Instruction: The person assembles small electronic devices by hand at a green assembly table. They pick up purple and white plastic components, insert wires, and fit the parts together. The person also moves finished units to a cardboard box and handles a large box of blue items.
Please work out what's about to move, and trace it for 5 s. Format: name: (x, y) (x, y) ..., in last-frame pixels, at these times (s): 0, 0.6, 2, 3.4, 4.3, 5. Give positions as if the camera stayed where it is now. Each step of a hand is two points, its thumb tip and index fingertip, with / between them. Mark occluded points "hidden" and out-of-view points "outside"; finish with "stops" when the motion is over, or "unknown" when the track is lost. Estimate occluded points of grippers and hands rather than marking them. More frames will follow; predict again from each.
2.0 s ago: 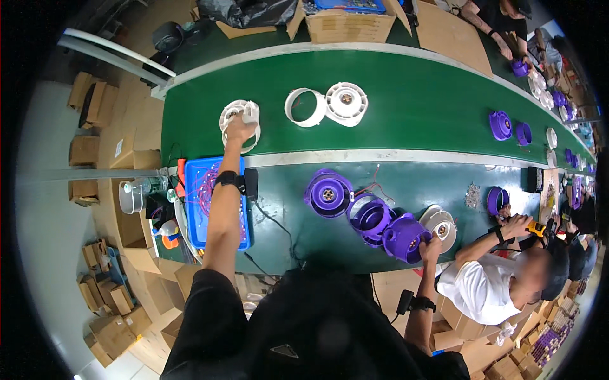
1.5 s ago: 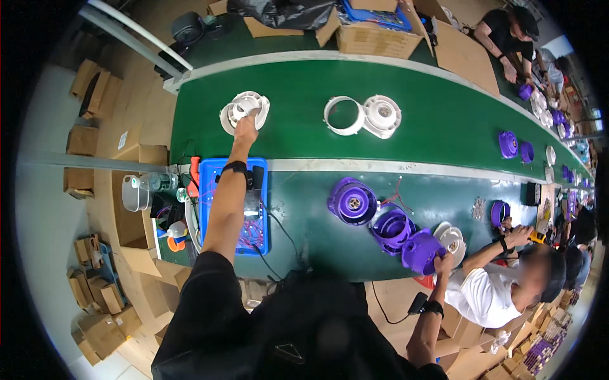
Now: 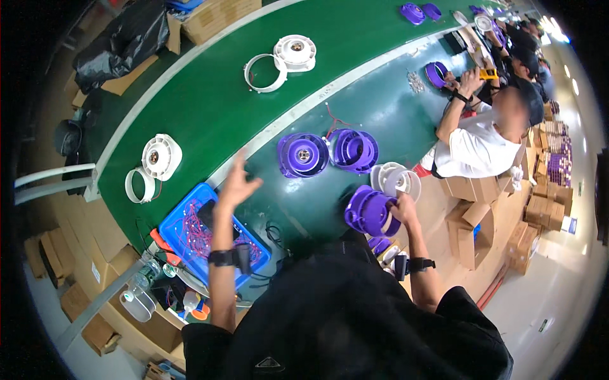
purple base with loose ring: (372, 212) (345, 230) (291, 175) (305, 146) stops
white base with nested ring: (396, 182) (365, 194) (344, 177) (353, 177) stops
purple base with wired ring: (304, 155) (332, 120) (347, 115) stops
left hand: (254, 179)/(240, 151) (321, 141)/(303, 110) (273, 179)/(261, 166) (308, 216)/(302, 214) (333, 232)/(328, 227) (386, 340)/(389, 339)
right hand: (390, 204)/(395, 201) (357, 223)/(360, 217) (330, 171)/(334, 166) (276, 336)/(274, 331) (301, 356)/(298, 355) (353, 362)/(357, 363)

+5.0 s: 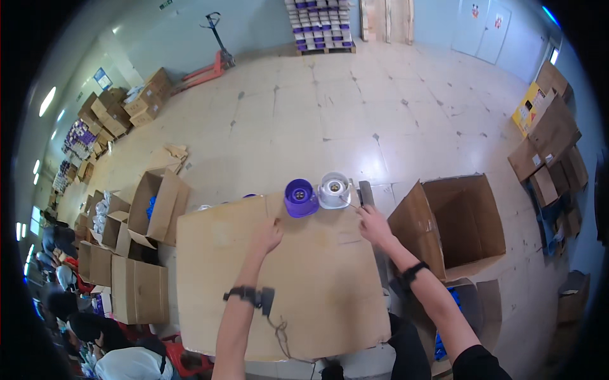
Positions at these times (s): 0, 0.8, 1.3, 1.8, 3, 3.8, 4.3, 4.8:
purple plastic base: (301, 200) (300, 207) (294, 330) outside outside stops
purple plastic ring: (300, 192) (298, 202) (264, 337) outside hidden outside outside outside
white plastic base: (334, 193) (338, 197) (368, 264) outside outside outside outside outside
white plastic ring: (334, 185) (337, 193) (373, 254) (253, 377) outside outside outside outside
left hand: (280, 233)/(277, 223) (301, 216)/(300, 215) (294, 347)/(289, 340) outside outside outside outside outside
right hand: (362, 224)/(359, 214) (341, 208)/(341, 207) (383, 273)/(384, 264) outside outside outside outside (225, 364)/(233, 359)

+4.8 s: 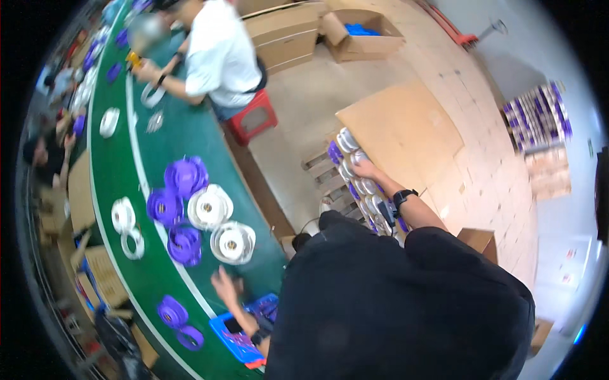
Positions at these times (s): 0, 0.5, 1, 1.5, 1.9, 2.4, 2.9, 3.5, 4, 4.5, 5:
large flat cardboard sheet: (409, 147) (416, 155) (421, 152) (436, 108) (416, 30) (405, 10) outside outside outside (379, 8) (366, 8)
left hand: (221, 268)/(222, 272) (263, 300)/(261, 309) (263, 233)/(263, 241) (260, 90)/(261, 94) (337, 23)/(345, 34) outside/(347, 2) outside outside outside (413, 38)/(409, 42) (402, 20)/(399, 21)
right hand: (350, 169)/(353, 173) (416, 213)/(403, 214) (419, 209)/(414, 212) (472, 179)/(472, 177) (470, 136)/(477, 139) (436, 77)/(442, 83) (462, 60)/(456, 62) (444, 28)/(444, 30) (418, 9)/(417, 9) (395, 21)/(394, 21) (402, 28)/(402, 32)

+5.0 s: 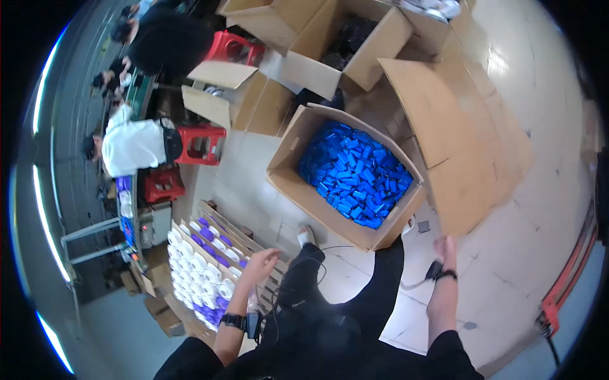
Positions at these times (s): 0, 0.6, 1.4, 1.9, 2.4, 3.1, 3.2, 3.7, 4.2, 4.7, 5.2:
white plastic base: (126, 212) (126, 212) (126, 212) (126, 212) (126, 212) (126, 212) (126, 212) (128, 212) (132, 215) (123, 197) (124, 190)
white plastic ring: (124, 213) (124, 213) (124, 213) (124, 213) (124, 213) (122, 220) (120, 219) (111, 205) stops
left hand: (275, 257)/(281, 251) (231, 257)/(236, 254) (198, 241)/(202, 238) (193, 241)/(196, 241) (141, 255)/(141, 254) (132, 221)/(133, 219) (130, 220)/(132, 218) (127, 206)/(129, 205) (132, 214)/(132, 211) (121, 203)/(124, 204) (123, 195)/(125, 194)
right hand: (448, 231)/(440, 234) (341, 233)/(345, 239) (203, 137)/(209, 140) (147, 189)/(152, 188) (127, 202)/(130, 202) (125, 204)/(127, 207) (126, 206)/(127, 208) (132, 216)/(130, 211) (131, 212)/(133, 208) (132, 209)/(133, 209) (136, 202)/(139, 201)

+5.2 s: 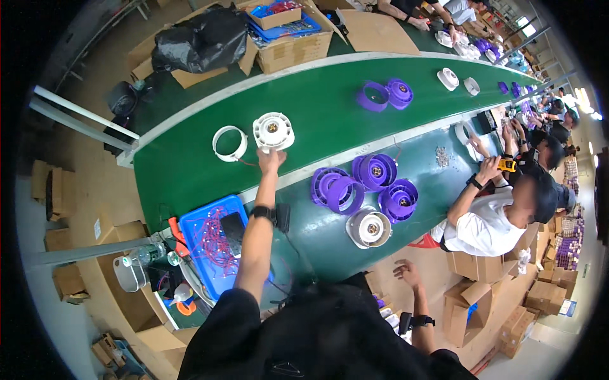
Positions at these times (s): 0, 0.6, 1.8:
white plastic base: (273, 132) (293, 121) (293, 121)
left hand: (277, 149)/(272, 144) (297, 254)/(301, 253) (293, 266)/(299, 278)
right hand: (401, 270)/(394, 263) (383, 253)/(381, 252) (391, 226)/(389, 234)

